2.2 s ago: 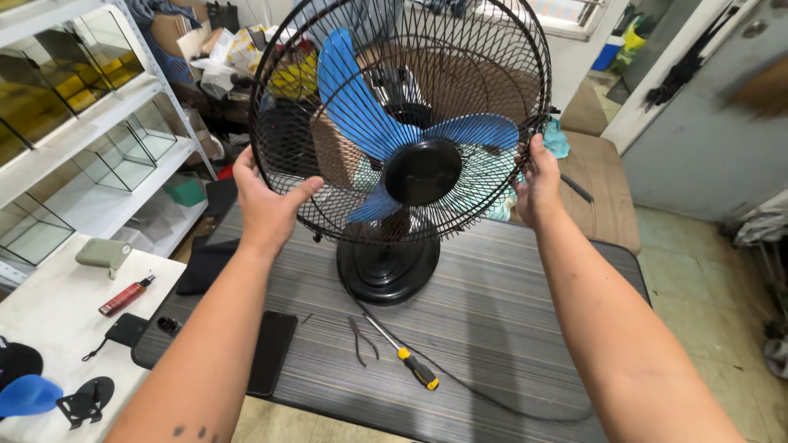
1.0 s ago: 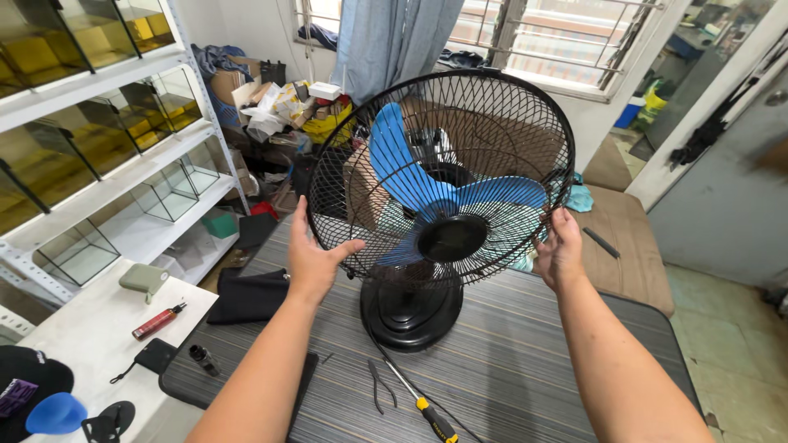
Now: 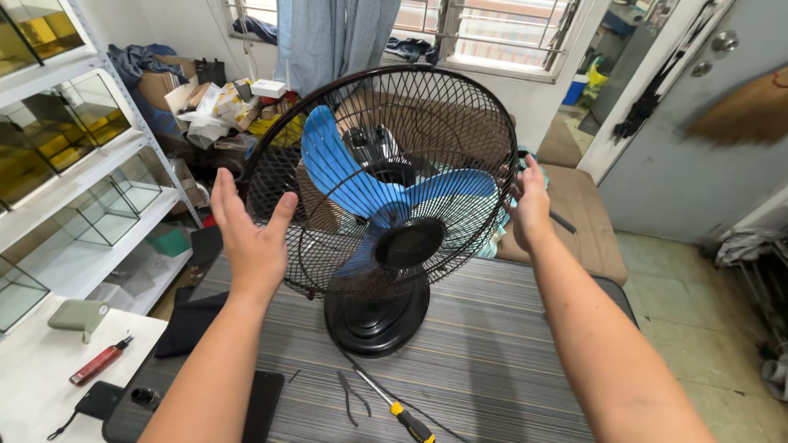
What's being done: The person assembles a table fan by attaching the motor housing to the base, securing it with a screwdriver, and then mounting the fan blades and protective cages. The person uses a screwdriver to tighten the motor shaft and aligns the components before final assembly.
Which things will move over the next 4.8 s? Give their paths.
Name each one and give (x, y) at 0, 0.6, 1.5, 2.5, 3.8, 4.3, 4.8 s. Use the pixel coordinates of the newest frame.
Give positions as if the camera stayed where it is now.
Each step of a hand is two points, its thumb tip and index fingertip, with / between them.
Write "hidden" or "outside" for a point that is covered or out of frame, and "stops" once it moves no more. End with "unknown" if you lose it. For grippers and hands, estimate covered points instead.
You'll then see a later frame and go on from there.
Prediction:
black table fan with blue blades: (387, 207) (384, 207) (387, 206) (389, 197) (377, 270) stops
left hand: (292, 199)/(223, 170) (295, 195)/(233, 175) (323, 202)/(238, 166) (276, 271)/(278, 278) (277, 272)/(321, 272) stops
right hand: (530, 169)/(521, 158) (522, 168)/(508, 167) (523, 156)/(507, 162) (518, 186)/(493, 188) (496, 226)/(451, 249) (497, 229)/(453, 248) (506, 234)/(457, 252)

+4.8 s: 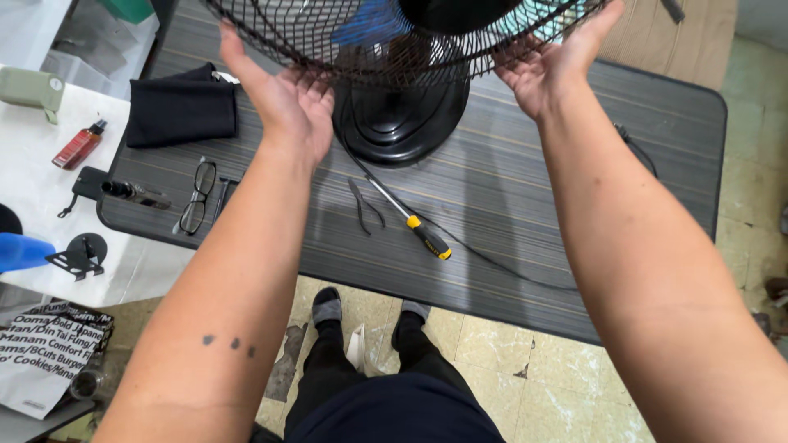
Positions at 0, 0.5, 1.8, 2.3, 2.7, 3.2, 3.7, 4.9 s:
black table fan with blue blades: (406, 37) outside stops
yellow and black screwdriver: (412, 221) (412, 221) (412, 221) (412, 221) (412, 221) (413, 226) (488, 169) (487, 163)
small dark pliers: (364, 206) (364, 206) (364, 206) (364, 206) (364, 206) (362, 208) (360, 203) (402, 170)
left hand: (228, 38)/(313, 51) (182, 17)/(256, 20) unknown
right hand: (621, 0)/(523, 32) (561, 3)/(468, 15) outside/(577, 11) outside (455, 160)/(450, 159) (425, 250)/(435, 242) (479, 191)/(490, 198) (476, 178)/(499, 171)

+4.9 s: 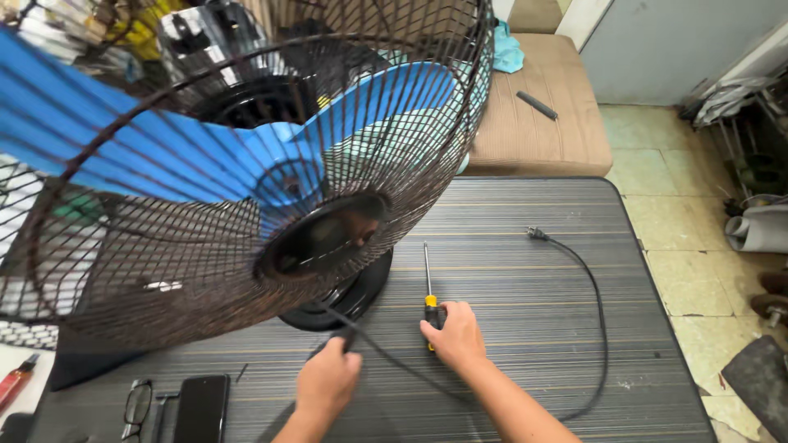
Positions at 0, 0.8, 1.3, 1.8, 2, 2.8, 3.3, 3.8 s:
small dark pliers: (345, 341) (397, 291) (402, 299) (402, 297) (398, 306) stops
left hand: (350, 355)/(341, 350) (407, 290)/(400, 298) (397, 309)/(398, 306) (400, 324)/(396, 302) (389, 345)/(391, 310) outside/(203, 413) outside/(205, 405) outside/(212, 413)
right hand: (422, 324)/(443, 308) (406, 319)/(400, 319) (411, 316)/(413, 320) (406, 318)/(412, 318) (402, 319)/(409, 296) (364, 412)/(392, 334) (420, 429)/(453, 350) (442, 431)/(479, 352)

